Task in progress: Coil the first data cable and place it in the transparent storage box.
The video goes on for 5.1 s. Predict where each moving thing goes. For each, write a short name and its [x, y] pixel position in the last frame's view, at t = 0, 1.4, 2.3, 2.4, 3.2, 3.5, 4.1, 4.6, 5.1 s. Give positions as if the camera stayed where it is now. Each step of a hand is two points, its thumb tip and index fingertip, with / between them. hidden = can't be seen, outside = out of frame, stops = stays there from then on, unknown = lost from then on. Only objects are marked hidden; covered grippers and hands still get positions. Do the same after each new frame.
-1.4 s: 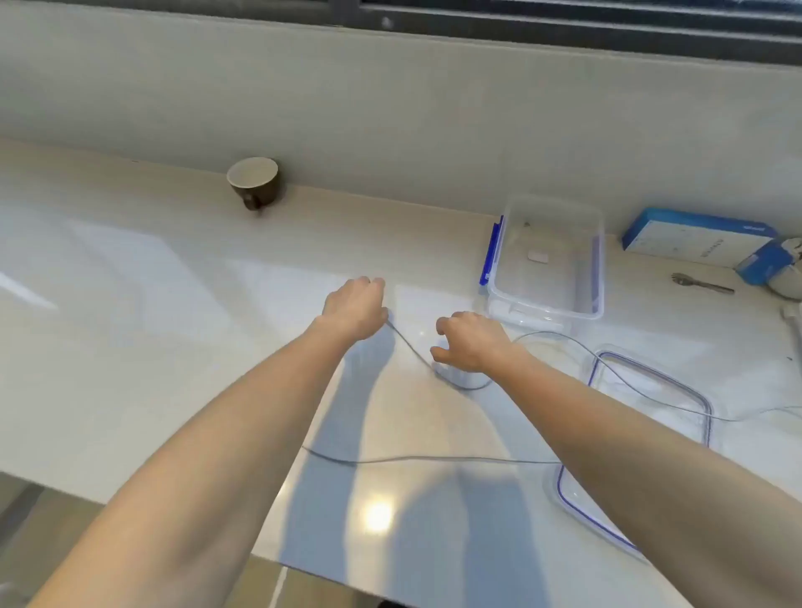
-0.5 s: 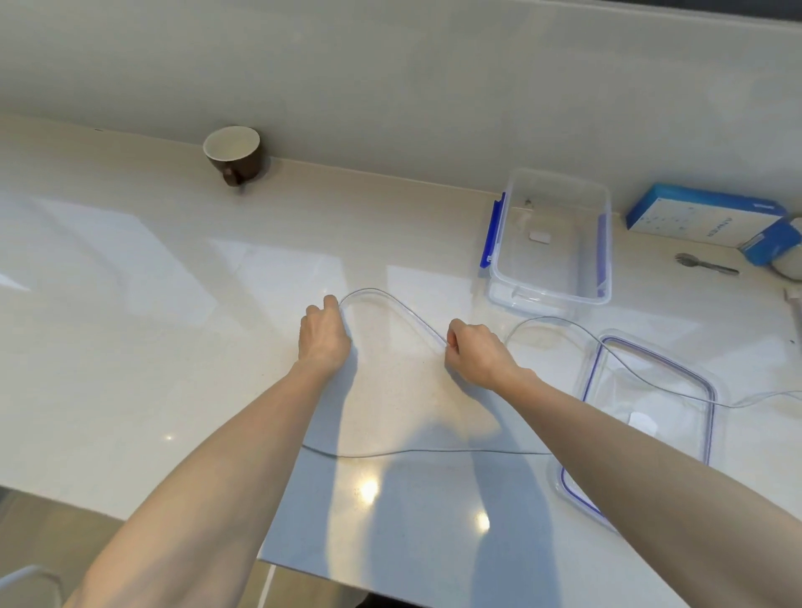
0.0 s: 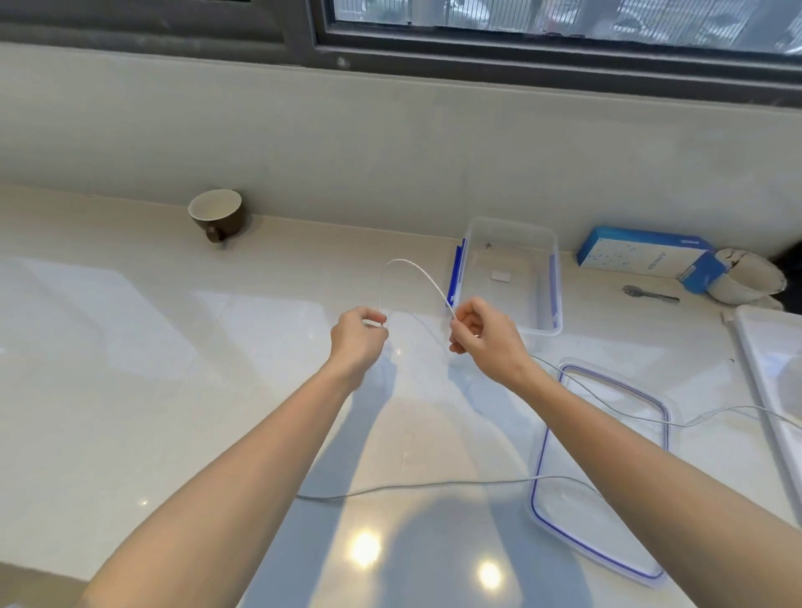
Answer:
thin white data cable: [536, 357] [602, 374] [633, 337] [634, 338] [665, 328] [654, 322] [696, 321] [724, 346] [737, 312]
left hand: [373, 332]/[385, 319] [625, 269]/[625, 277] [600, 217]/[607, 246] [596, 221]/[604, 248] [652, 382]/[653, 393] [605, 360]/[610, 378] [652, 234]/[663, 240] [673, 222]/[680, 232] [728, 354]/[732, 344]
right hand: [456, 321]/[457, 327] [618, 265]/[613, 273] [681, 237]/[649, 234] [686, 237]/[652, 237] [774, 190]/[750, 198] [799, 206]/[777, 213] [728, 236]/[707, 258] [699, 253]/[692, 278] [777, 204]/[775, 224]

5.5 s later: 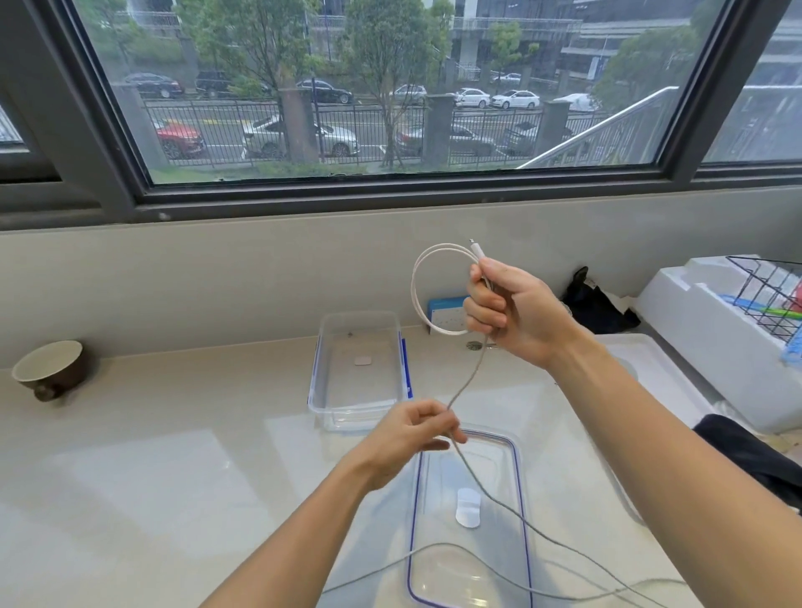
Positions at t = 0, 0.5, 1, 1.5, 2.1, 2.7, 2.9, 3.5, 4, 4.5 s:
thin white data cable: [482, 350] [435, 345] [455, 320] [409, 332] [399, 352] [402, 363] [411, 366] [424, 388] [438, 362] [441, 349]
left hand: [455, 415]/[461, 429] [373, 364]/[377, 374] [355, 403]/[345, 422] [294, 309]/[292, 331] [332, 326]/[341, 335] [396, 314]/[396, 322] [402, 314]/[400, 322] [405, 295]/[401, 337] [399, 356]/[400, 372] [409, 449]/[417, 466]
right hand: [478, 262]/[475, 280] [459, 267]/[457, 286] [479, 239]/[479, 253] [453, 256]/[450, 270] [432, 286]/[428, 303] [405, 309]/[398, 329] [407, 312]/[390, 328] [418, 315]/[415, 337] [454, 288]/[459, 311] [461, 277]/[469, 301]

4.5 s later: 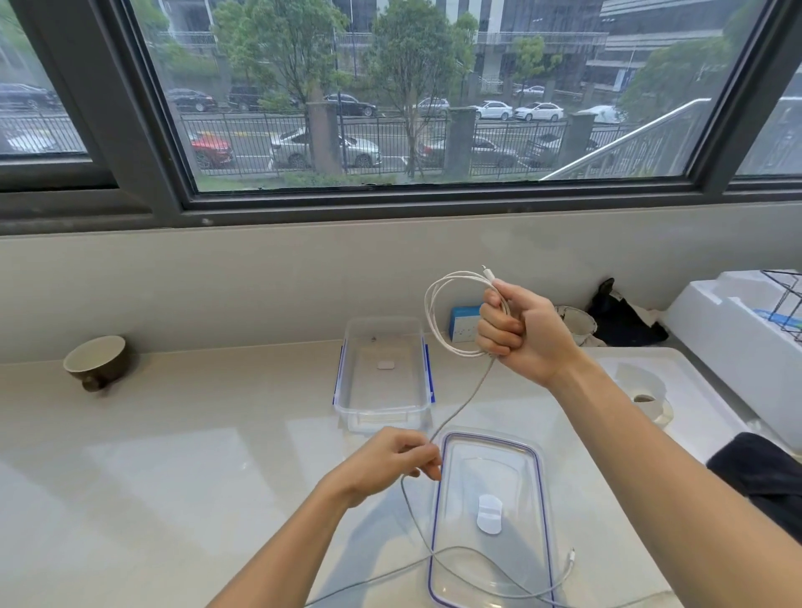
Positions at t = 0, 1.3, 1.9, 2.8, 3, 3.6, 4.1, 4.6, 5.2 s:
thin white data cable: [469, 352] [435, 365] [432, 372] [432, 372] [433, 388] [433, 369] [425, 370] [416, 365] [414, 336]
left hand: [435, 450]/[443, 466] [406, 320]/[409, 327] [427, 319]/[426, 325] [407, 316]/[419, 340] [410, 335]/[415, 364] [399, 316]/[403, 343] [394, 310]/[393, 334] [388, 317]/[388, 332] [379, 356]/[407, 348]
right hand: [491, 283]/[498, 306] [447, 313]/[453, 337] [435, 318]/[440, 343] [440, 321]/[448, 348] [437, 331]/[445, 359] [449, 312]/[416, 314] [414, 337]/[401, 313] [418, 328]/[410, 312] [436, 302]/[431, 288]

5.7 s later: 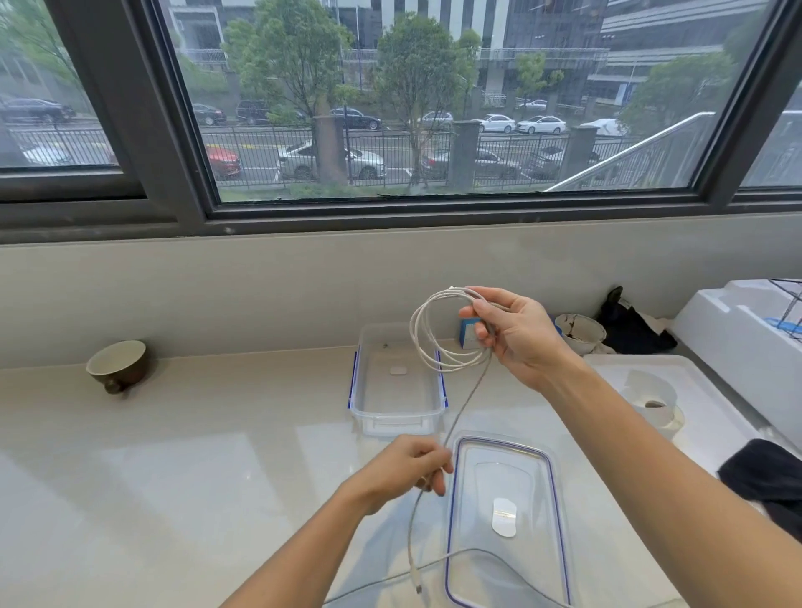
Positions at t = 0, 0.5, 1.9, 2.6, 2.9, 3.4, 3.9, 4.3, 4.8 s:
thin white data cable: [452, 338] [448, 349] [439, 357] [441, 364] [432, 351] [416, 360] [417, 372] [422, 375] [422, 381]
left hand: [450, 453]/[454, 473] [354, 399]/[361, 389] [421, 323]/[424, 298] [422, 327]/[427, 337] [406, 316]/[413, 327] [401, 321]/[403, 335] [405, 331]/[406, 341] [405, 346]/[403, 351] [398, 366]/[399, 352]
right hand: [472, 302]/[460, 293] [477, 313]/[465, 300] [456, 314]/[430, 309] [465, 314]/[448, 315] [445, 342]/[440, 342] [427, 362]/[418, 351] [433, 371]/[419, 337] [446, 377]/[427, 351] [442, 352]/[427, 343]

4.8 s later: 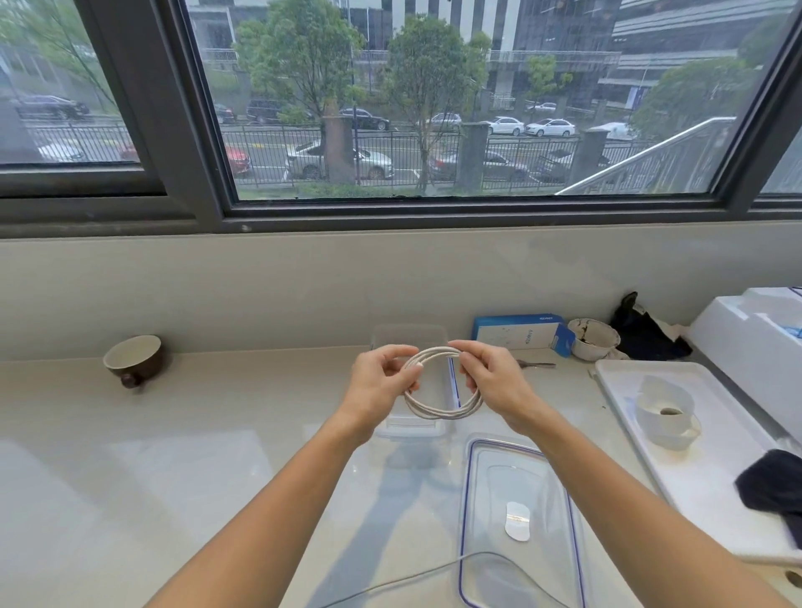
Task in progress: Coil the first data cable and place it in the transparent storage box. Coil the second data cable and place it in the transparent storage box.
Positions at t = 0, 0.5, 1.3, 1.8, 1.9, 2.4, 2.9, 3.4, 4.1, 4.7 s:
thin white data cable: [442, 382] [407, 352] [409, 388] [410, 414] [411, 415] [410, 415] [403, 418] stops
thicker white USB cable: [477, 553] [477, 553] [477, 553] [477, 553] [477, 553] [477, 553] [477, 553] [477, 553] [477, 553] [362, 553]
left hand: [418, 367]/[419, 353] [390, 333]/[392, 325] [391, 369]/[395, 367] [385, 389]/[392, 394] [385, 390]/[393, 395] [389, 393]/[390, 395] [385, 377]/[381, 386] [369, 412]/[370, 418] [310, 572]/[308, 559] [290, 596]/[290, 588]
right hand: [462, 355]/[447, 344] [428, 335]/[424, 329] [431, 374]/[421, 375] [429, 407]/[423, 405] [430, 406]/[423, 405] [428, 400]/[423, 400] [423, 384]/[421, 388] [400, 422]/[401, 417] [346, 594]/[346, 565] [356, 561]/[369, 562]

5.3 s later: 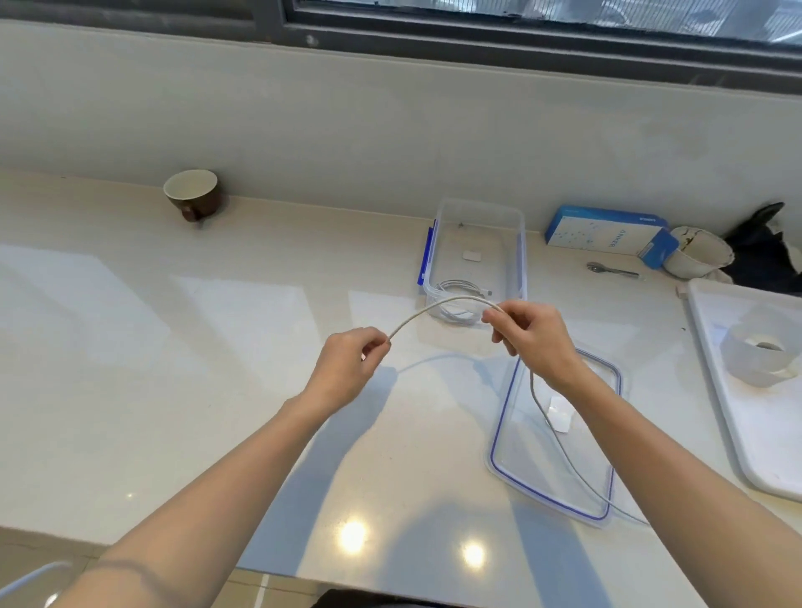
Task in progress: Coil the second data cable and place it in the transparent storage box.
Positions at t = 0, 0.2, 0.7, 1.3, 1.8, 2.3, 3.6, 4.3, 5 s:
thicker white USB cable: [499, 308] [547, 348] [570, 344] [537, 338] [549, 321] [600, 292] [534, 251] [587, 278] [607, 255]
left hand: [382, 344]/[386, 351] [407, 309]/[416, 313] [434, 236]/[451, 236] [472, 271]/[484, 267] [518, 286]/[534, 283] [563, 395]/[568, 407] [502, 248]/[522, 257] [594, 196]/[590, 201] [606, 332]/[617, 344]
right hand: [485, 310]/[486, 328] [520, 286]/[513, 298] [563, 299]/[550, 295] [532, 295]/[521, 282] [567, 258]/[541, 269] [657, 201]/[633, 208] [667, 199]/[647, 216] [604, 220]/[577, 238] [674, 180]/[673, 197]

